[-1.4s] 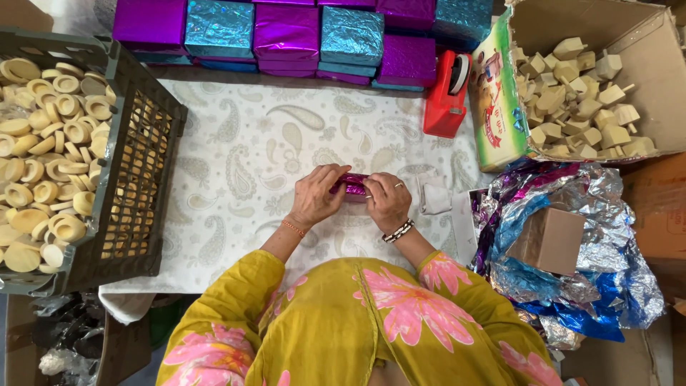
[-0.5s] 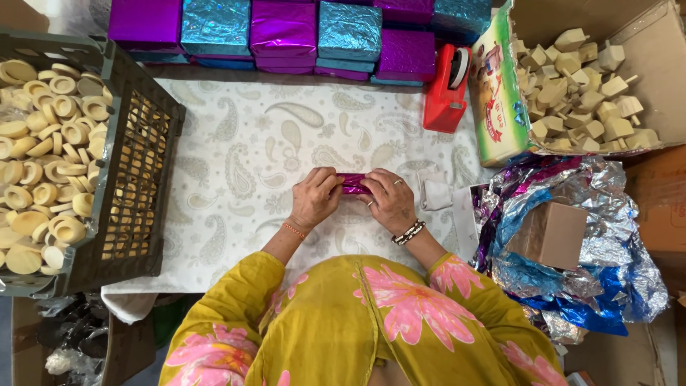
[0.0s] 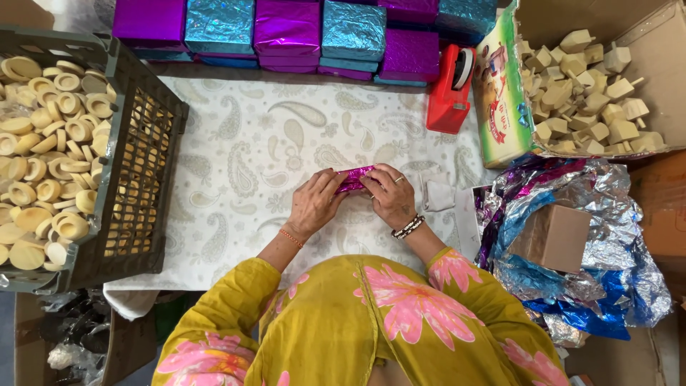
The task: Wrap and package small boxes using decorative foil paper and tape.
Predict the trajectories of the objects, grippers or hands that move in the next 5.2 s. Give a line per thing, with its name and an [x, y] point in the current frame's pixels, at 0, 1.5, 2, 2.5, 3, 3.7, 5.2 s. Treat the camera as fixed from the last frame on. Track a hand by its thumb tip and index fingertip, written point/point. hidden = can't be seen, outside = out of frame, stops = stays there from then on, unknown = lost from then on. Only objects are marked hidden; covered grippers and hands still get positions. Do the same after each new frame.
magenta foil-wrapped box: [355, 179] [367, 156] [368, 156] [371, 156] [368, 157] [372, 158] [378, 155]
left hand: [345, 193]/[343, 178] [355, 163]/[359, 151] [364, 163]/[361, 152] [361, 164]/[360, 156] [359, 167]/[354, 142] [359, 170]/[360, 151] [360, 167]/[368, 156]
right hand: [376, 190]/[363, 177] [382, 165]/[378, 142] [388, 165]/[377, 147] [386, 166]/[377, 152] [390, 169]/[379, 152] [388, 170]/[378, 155] [474, 103]/[477, 102]

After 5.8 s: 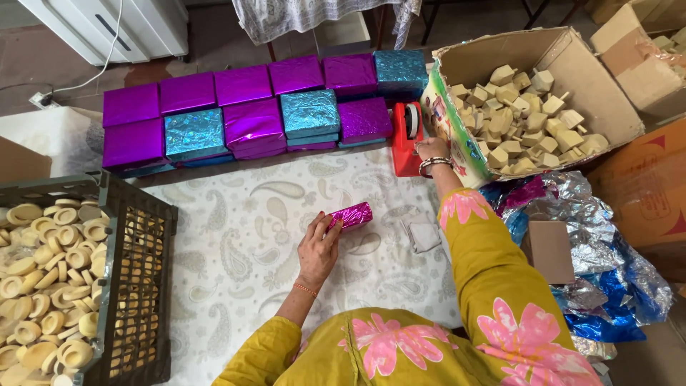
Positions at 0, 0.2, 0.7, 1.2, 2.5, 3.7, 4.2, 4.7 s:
piece of clear tape: hidden hidden [418, 152] [418, 157] [400, 207] [348, 223] hidden hidden
left hand: [336, 234]/[340, 221] [335, 234]/[341, 221] [336, 233]/[340, 220] [336, 233]/[340, 220] [332, 236]/[336, 224] [333, 239]/[337, 227] [328, 234]/[333, 222] [331, 231]/[328, 211]
right hand: [415, 143]/[417, 146] [419, 141]/[421, 143] [418, 155]/[423, 154] [418, 159]/[419, 161] [396, 195]/[395, 194] [347, 224]/[353, 223] [357, 230]/[368, 229] [374, 253]/[381, 253]

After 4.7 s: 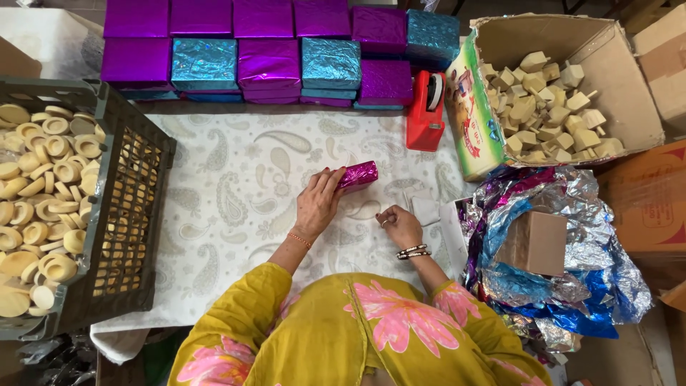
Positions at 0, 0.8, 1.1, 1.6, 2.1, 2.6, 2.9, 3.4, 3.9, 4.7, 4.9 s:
magenta foil-wrapped box: [356, 176] [356, 179] [356, 179] [352, 176] [363, 194] [367, 200] [360, 197] [361, 197] [367, 211] stops
left hand: [342, 189]/[342, 168] [344, 193]/[344, 177] [344, 194]/[345, 179] [339, 193]/[329, 159] [362, 225]/[358, 189] [347, 224]/[344, 200] [325, 208]/[323, 196] [329, 218]/[331, 201] [320, 208]/[325, 192] [320, 206]/[321, 203] [318, 207]/[325, 203]
right hand: [377, 218]/[384, 219] [374, 199]/[358, 179] [384, 191]/[378, 171] [390, 209]/[396, 189] [387, 207]/[378, 210] [382, 217]/[382, 213] [388, 213]/[383, 199] [391, 216]/[385, 194] [393, 211]/[402, 197] [392, 215]/[403, 204] [392, 213]/[405, 201]

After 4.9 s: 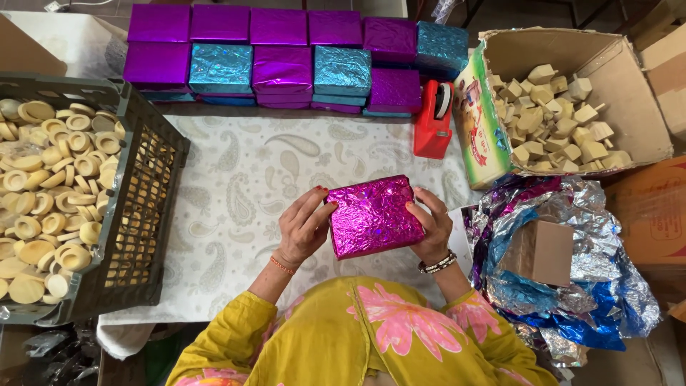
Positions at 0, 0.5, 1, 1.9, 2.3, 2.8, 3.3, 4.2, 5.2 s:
magenta foil-wrapped box: [373, 217] [374, 208] [370, 189] [425, 83] [412, 75] [411, 72] [410, 66] [411, 65] [409, 83]
left hand: [324, 206]/[332, 202] [333, 216]/[334, 188] [345, 215]/[332, 183] [330, 210]/[320, 189] stops
right hand: [397, 215]/[410, 204] [401, 218]/[407, 188] [403, 195]/[406, 182] [449, 94]/[449, 95] [438, 79]/[438, 81] [432, 78]/[433, 84] [422, 97]/[444, 92] [399, 94]/[419, 99] [388, 226]/[386, 209]

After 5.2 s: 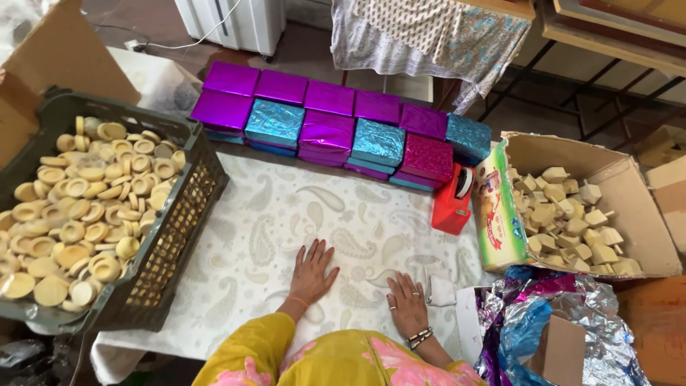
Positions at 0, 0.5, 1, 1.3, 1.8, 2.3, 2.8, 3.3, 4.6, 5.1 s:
left hand: [336, 269]/[330, 248] [332, 276]/[327, 254] [327, 287]/[322, 266] [320, 292]/[322, 268] [308, 298]/[308, 275] [306, 297]/[307, 274] [310, 300]/[312, 277] [314, 286]/[307, 264] stops
right hand: [389, 297]/[389, 278] [386, 300]/[388, 283] [383, 310]/[384, 292] [393, 312]/[395, 294] [382, 326]/[389, 306] [375, 342]/[384, 320] [380, 354]/[389, 334] outside outside outside

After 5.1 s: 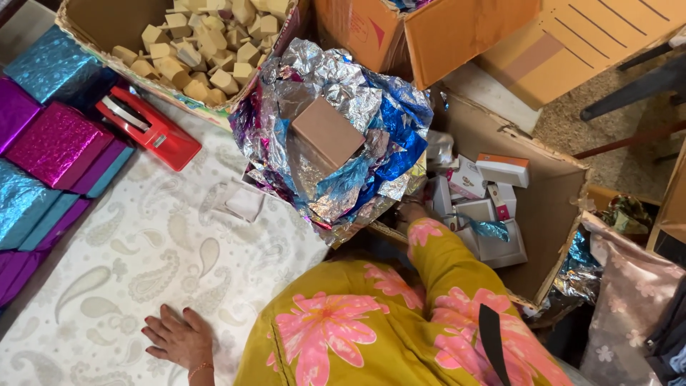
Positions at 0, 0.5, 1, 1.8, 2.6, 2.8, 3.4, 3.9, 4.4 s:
small white and orange cardboard box: hidden hidden hidden hidden [424, 215] [424, 215] [439, 210] [490, 105] [275, 214]
left hand: [188, 309]/[161, 307] [191, 307]/[164, 305] [194, 306]/[167, 304] [188, 310]/[164, 307] [192, 306]/[168, 305] [194, 304]/[169, 302] [195, 306]/[169, 304] [209, 314]/[184, 308] [203, 329]/[182, 323]
right hand: [413, 191]/[416, 187] [438, 194]/[440, 191] [454, 189]/[448, 176] [452, 193]/[453, 183] [462, 204]/[443, 182] [434, 213]/[431, 200] [466, 193]/[469, 191] [504, 115]/[502, 124] [290, 201]/[286, 192]

